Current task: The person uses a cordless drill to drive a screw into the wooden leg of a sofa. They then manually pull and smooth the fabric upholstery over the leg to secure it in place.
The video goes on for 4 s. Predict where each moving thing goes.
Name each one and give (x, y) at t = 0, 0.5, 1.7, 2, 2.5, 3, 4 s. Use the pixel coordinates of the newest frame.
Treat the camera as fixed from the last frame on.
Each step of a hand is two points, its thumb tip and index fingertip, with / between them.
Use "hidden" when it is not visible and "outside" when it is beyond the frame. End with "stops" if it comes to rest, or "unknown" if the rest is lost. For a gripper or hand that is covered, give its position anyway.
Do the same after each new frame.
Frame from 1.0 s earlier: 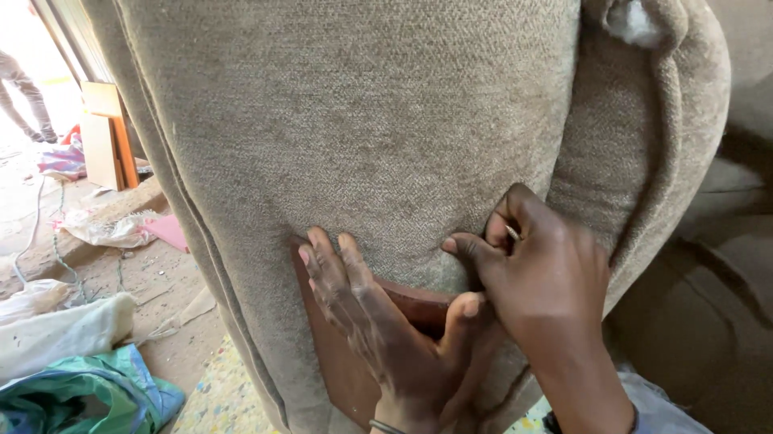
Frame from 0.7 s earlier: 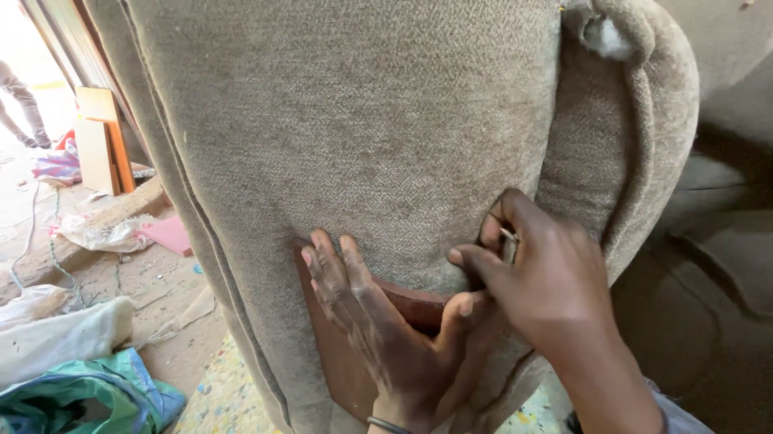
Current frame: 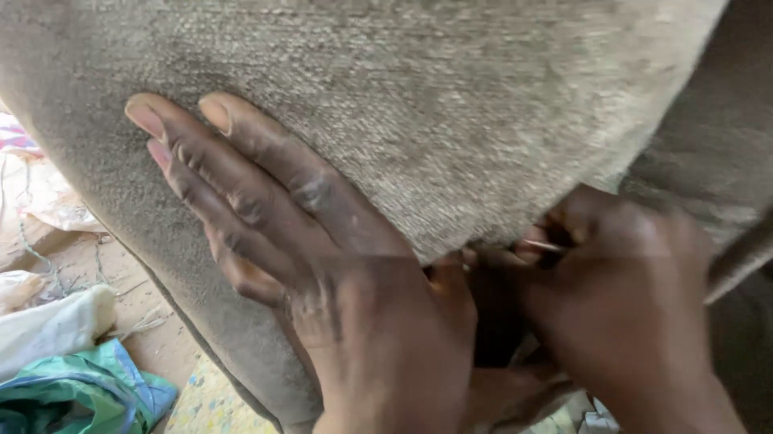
small thin wooden stick: (543, 246) (562, 272) (742, 236) outside (626, 130) hidden outside
left hand: (475, 207)/(221, 119) (508, 238)/(246, 123) (537, 227)/(514, 224) (516, 229)/(501, 226) (448, 196)/(440, 230) (492, 196)/(486, 229) (487, 222)/(490, 252)
right hand: (487, 246)/(546, 269) (495, 270)/(556, 279) (587, 198)/(611, 194) (665, 87)/(698, 56) (585, 109)/(572, 102) outside outside

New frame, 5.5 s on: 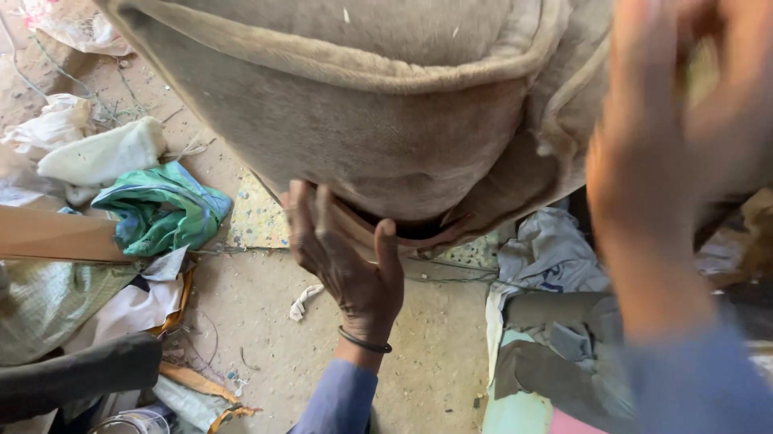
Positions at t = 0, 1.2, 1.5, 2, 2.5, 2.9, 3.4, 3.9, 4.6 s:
small thin wooden stick: hidden hidden hidden hidden hidden hidden (449, 232) (450, 234) (433, 240)
curved reddish-brown wooden panel: (386, 241) (404, 233) (403, 230) (400, 223) (398, 232) (398, 242) (396, 238) (392, 236) (389, 240)
left hand: (389, 223)/(330, 195) (417, 224)/(402, 233) (429, 223)/(401, 239) (429, 225)/(390, 243) (431, 223)/(389, 244) (427, 232)/(389, 243) (429, 231)/(397, 221) (424, 220)/(394, 211) (424, 222)/(393, 215)
right hand: (624, 72)/(637, 129) (454, 201)/(451, 196) (453, 200)/(445, 207) (473, 197)/(465, 224) (470, 214)/(467, 231) (445, 259)/(443, 254) (442, 218)/(444, 213) (439, 229)/(440, 218) (422, 230)/(423, 224)

